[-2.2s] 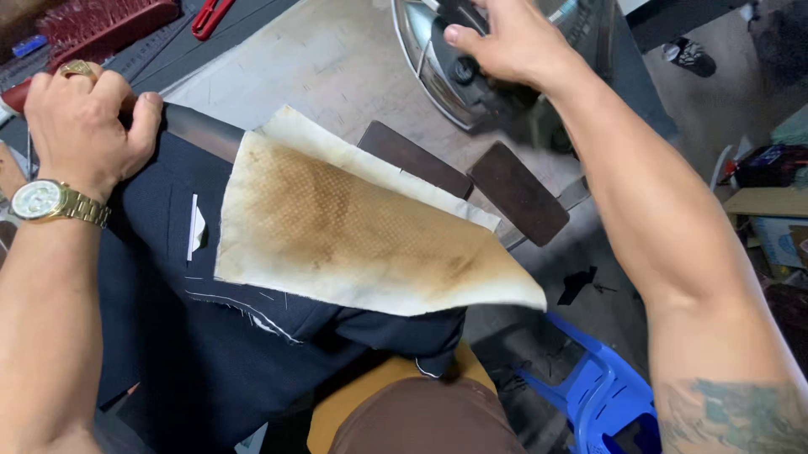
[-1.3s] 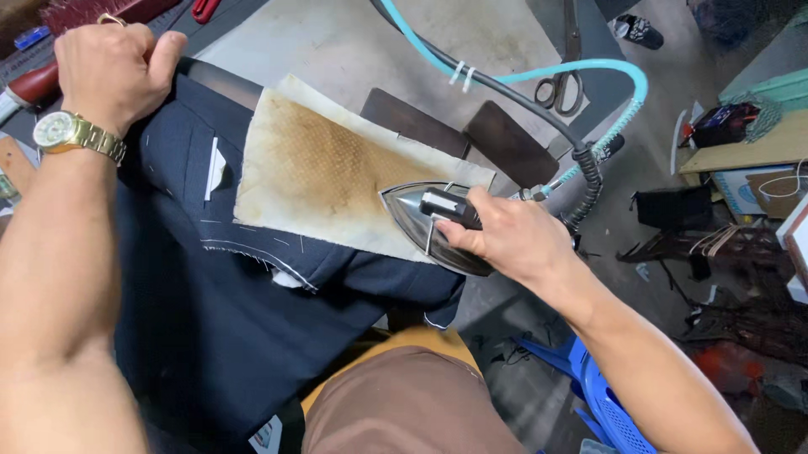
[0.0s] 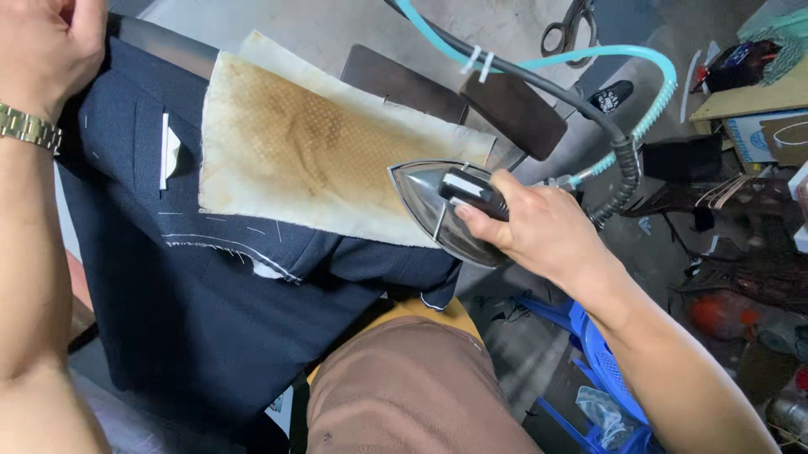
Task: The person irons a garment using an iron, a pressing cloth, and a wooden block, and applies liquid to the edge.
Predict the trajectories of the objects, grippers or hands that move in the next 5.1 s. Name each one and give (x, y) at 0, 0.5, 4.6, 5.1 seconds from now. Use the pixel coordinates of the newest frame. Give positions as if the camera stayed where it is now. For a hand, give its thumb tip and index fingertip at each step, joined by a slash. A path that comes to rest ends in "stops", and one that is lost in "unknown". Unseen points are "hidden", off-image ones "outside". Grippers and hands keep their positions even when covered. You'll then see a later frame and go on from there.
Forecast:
steam iron with teal hose: (461, 208) (376, 180) (394, 178) (407, 187)
left hand: outside/(68, 36) outside/(57, 41) (49, 6)/(52, 28) unknown
right hand: (459, 210)/(498, 198) (366, 188)/(421, 162) (375, 203)/(442, 178) (377, 217)/(443, 192)

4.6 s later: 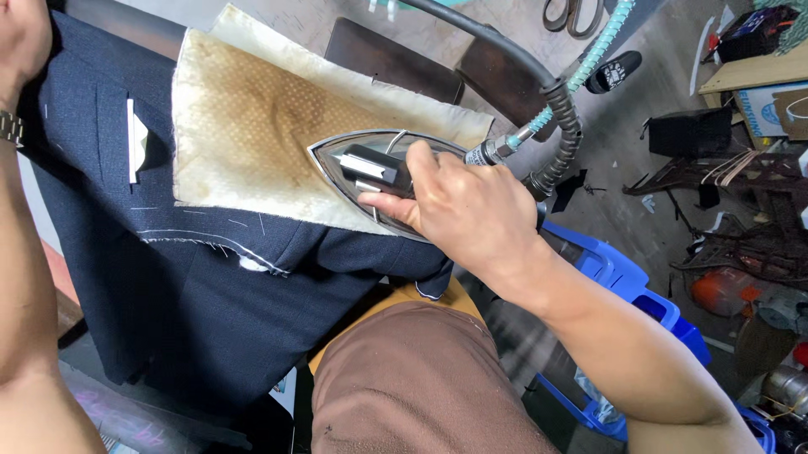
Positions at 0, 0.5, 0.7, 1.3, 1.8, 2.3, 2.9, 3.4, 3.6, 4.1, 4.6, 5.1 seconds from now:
steam iron with teal hose: (385, 179) (401, 188) (409, 184) (450, 201) (428, 195) (584, 317) outside outside stops
dark grey-brown pressing block: (394, 61) (394, 61) (433, 77) (391, 10) outside (490, 223) (438, 213) (436, 214) (434, 213) (178, 246) (13, 306) (27, 252)
dark reddish-brown pressing block: (511, 78) (511, 78) (511, 78) (511, 78) (511, 78) (511, 78) (511, 78) (511, 78) (515, 90) (424, 205) (407, 202) (409, 203)
right hand: (365, 208)/(436, 181) (367, 223)/(437, 196) (367, 228)/(442, 201) (396, 236)/(460, 187) (374, 220)/(423, 163) (564, 324)/(589, 296) outside (480, 45)/(486, 13) (488, 113)/(502, 77) (391, 223)/(386, 198) (376, 224)/(369, 195) (375, 225)/(369, 195)

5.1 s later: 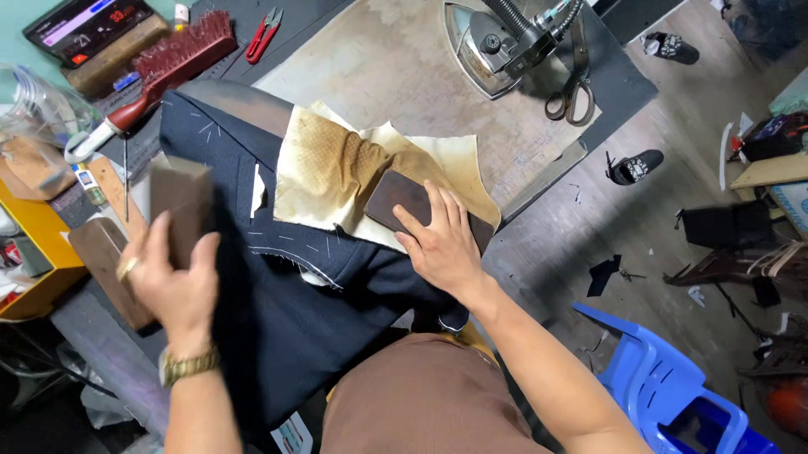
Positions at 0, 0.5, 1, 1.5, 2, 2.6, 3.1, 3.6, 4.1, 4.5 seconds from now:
scorched cream pressing cloth: (372, 174) (372, 174) (372, 174) (401, 171) (418, 148) (430, 155) stops
navy jacket with white basting: (278, 284) (278, 284) (278, 284) (278, 284) (278, 284) (278, 284) (278, 284) (278, 284) (314, 280) (321, 273)
dark grey-brown pressing block: (179, 208) (312, 135) (310, 135) (309, 134) (439, 230) (444, 224) (455, 229) (390, 96) (375, 104) (375, 104)
dark reddish-brown pressing block: (425, 216) (428, 212) (429, 212) (431, 204) (495, 171) (501, 164) stops
left hand: (213, 238)/(167, 217) (323, 171)/(306, 140) (323, 171)/(307, 137) (322, 169)/(306, 130) (427, 251)/(450, 227) (430, 238)/(453, 211) (442, 245)/(470, 222) (380, 113)/(394, 83) (280, 107)/(285, 96) (234, 98)/(244, 96)
right hand: (399, 235)/(396, 211) (393, 230)/(395, 206) (396, 230)/(398, 204) (410, 222)/(414, 194) (484, 188)/(492, 164) (492, 202)/(484, 198) (489, 217)/(486, 238) (483, 213)/(475, 203) (503, 274)/(494, 288) (481, 264)/(476, 291)

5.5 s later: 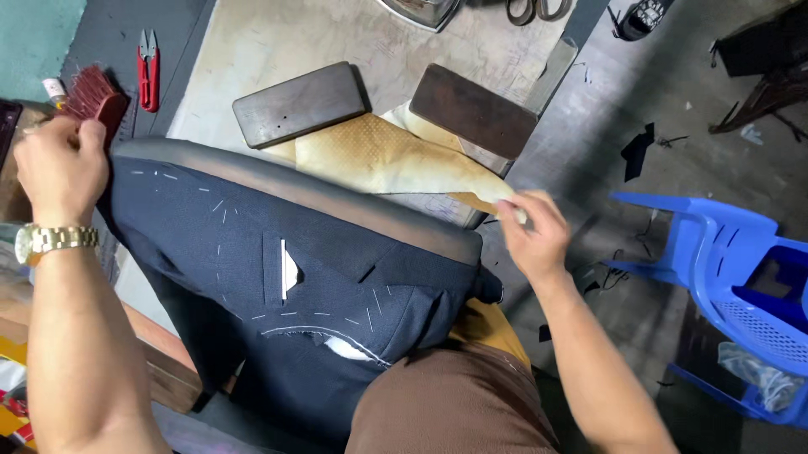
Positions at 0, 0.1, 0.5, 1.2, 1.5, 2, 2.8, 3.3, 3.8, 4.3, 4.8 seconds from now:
steam iron with teal hose: (423, 10) (423, 10) (423, 10) (423, 10) (423, 10) outside (401, 300) (370, 293) (365, 292) (330, 293) (259, 256)
scorched cream pressing cloth: (385, 158) (385, 158) (407, 154) (345, 210) (322, 248) (290, 263) stops
navy jacket with white basting: (290, 296) (236, 356) stops
left hand: (98, 121)/(99, 146) (127, 109)/(131, 122) (401, 179)/(386, 146) (168, 271)/(200, 274) (287, 340)/(301, 317) (374, 346)/(369, 329) (161, 140)/(137, 161) (153, 110)/(139, 140) (148, 103)/(133, 145) (147, 102)/(134, 143) (153, 107)/(127, 132)
right hand: (493, 204)/(500, 199) (451, 202)/(462, 180) (451, 151)/(450, 155) (491, 321)/(484, 318) (467, 240)/(464, 222) outside (380, 290)/(424, 266) (357, 288)/(406, 268) (356, 280)/(405, 266) (321, 285)/(369, 266) (240, 234)/(299, 223)

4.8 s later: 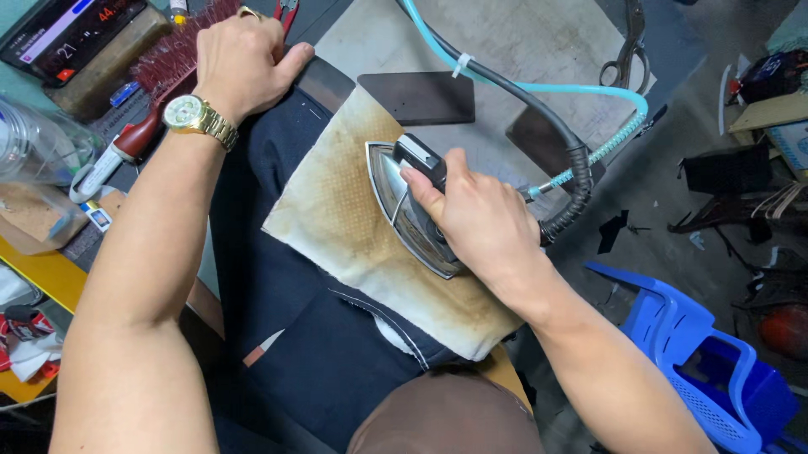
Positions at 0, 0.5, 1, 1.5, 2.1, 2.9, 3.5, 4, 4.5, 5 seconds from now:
steam iron with teal hose: (420, 206) (367, 171) (364, 167) (389, 202) (401, 152) (380, 167) (451, 246) (482, 255) (490, 272) (513, 272)
dark grey-brown pressing block: (417, 98) (417, 98) (417, 98) (417, 98) (417, 98) outside (337, 141) (344, 149) (348, 152) (353, 151)
left hand: (308, 48)/(270, 61) (280, 15)/(274, 32) (268, 8)/(267, 38) (262, 16)/(264, 40) (409, 79)/(395, 43) outside (293, 152)/(355, 96) (297, 148)/(360, 107) (294, 160)/(355, 111) (293, 161)/(352, 107)
right hand: (408, 180)/(458, 187) (360, 138)/(418, 147) (351, 130)/(409, 136) (400, 180)/(451, 190) (364, 168)/(419, 153) (348, 150)/(404, 146) (419, 231)/(463, 208) (435, 234)/(482, 221) (406, 269)/(456, 244) (434, 252)/(483, 243)

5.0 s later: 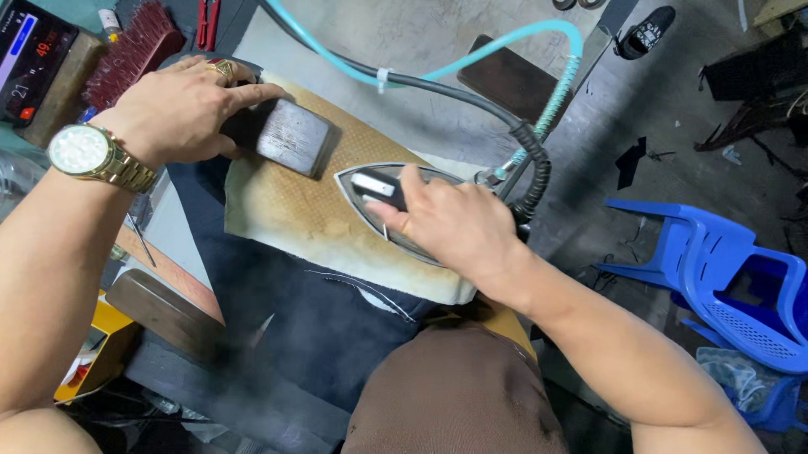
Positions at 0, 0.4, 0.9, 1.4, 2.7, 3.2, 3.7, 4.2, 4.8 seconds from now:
steam iron with teal hose: (407, 212) (453, 219) (397, 193) (394, 178) (411, 214) (437, 226) (457, 229) (558, 210) (449, 43)
dark grey-brown pressing block: (275, 129) (271, 129) (268, 119) (268, 119) (268, 119) (268, 119) (268, 119) (268, 119) (174, 69)
dark reddish-brown pressing block: (514, 82) (514, 82) (514, 82) (509, 80) (59, 121) (142, 249) (323, 201) (427, 220) (415, 218)
left hand: (238, 152)/(281, 86) (242, 153)/(284, 84) (368, 106)/(379, 71) (467, 86)/(502, 70) (3, 208)/(98, 116) (151, 304)/(140, 235) (304, 253)/(312, 201) (367, 240)/(402, 184) (214, 138)/(235, 63)
right hand: (374, 212)/(422, 193) (441, 207)/(486, 196) (358, 187)/(406, 172) (354, 194)/(406, 173) (372, 205)/(418, 181) (403, 228)/(442, 207) (433, 223)/(472, 209) (561, 176)/(591, 190) (430, 2)/(455, 9)

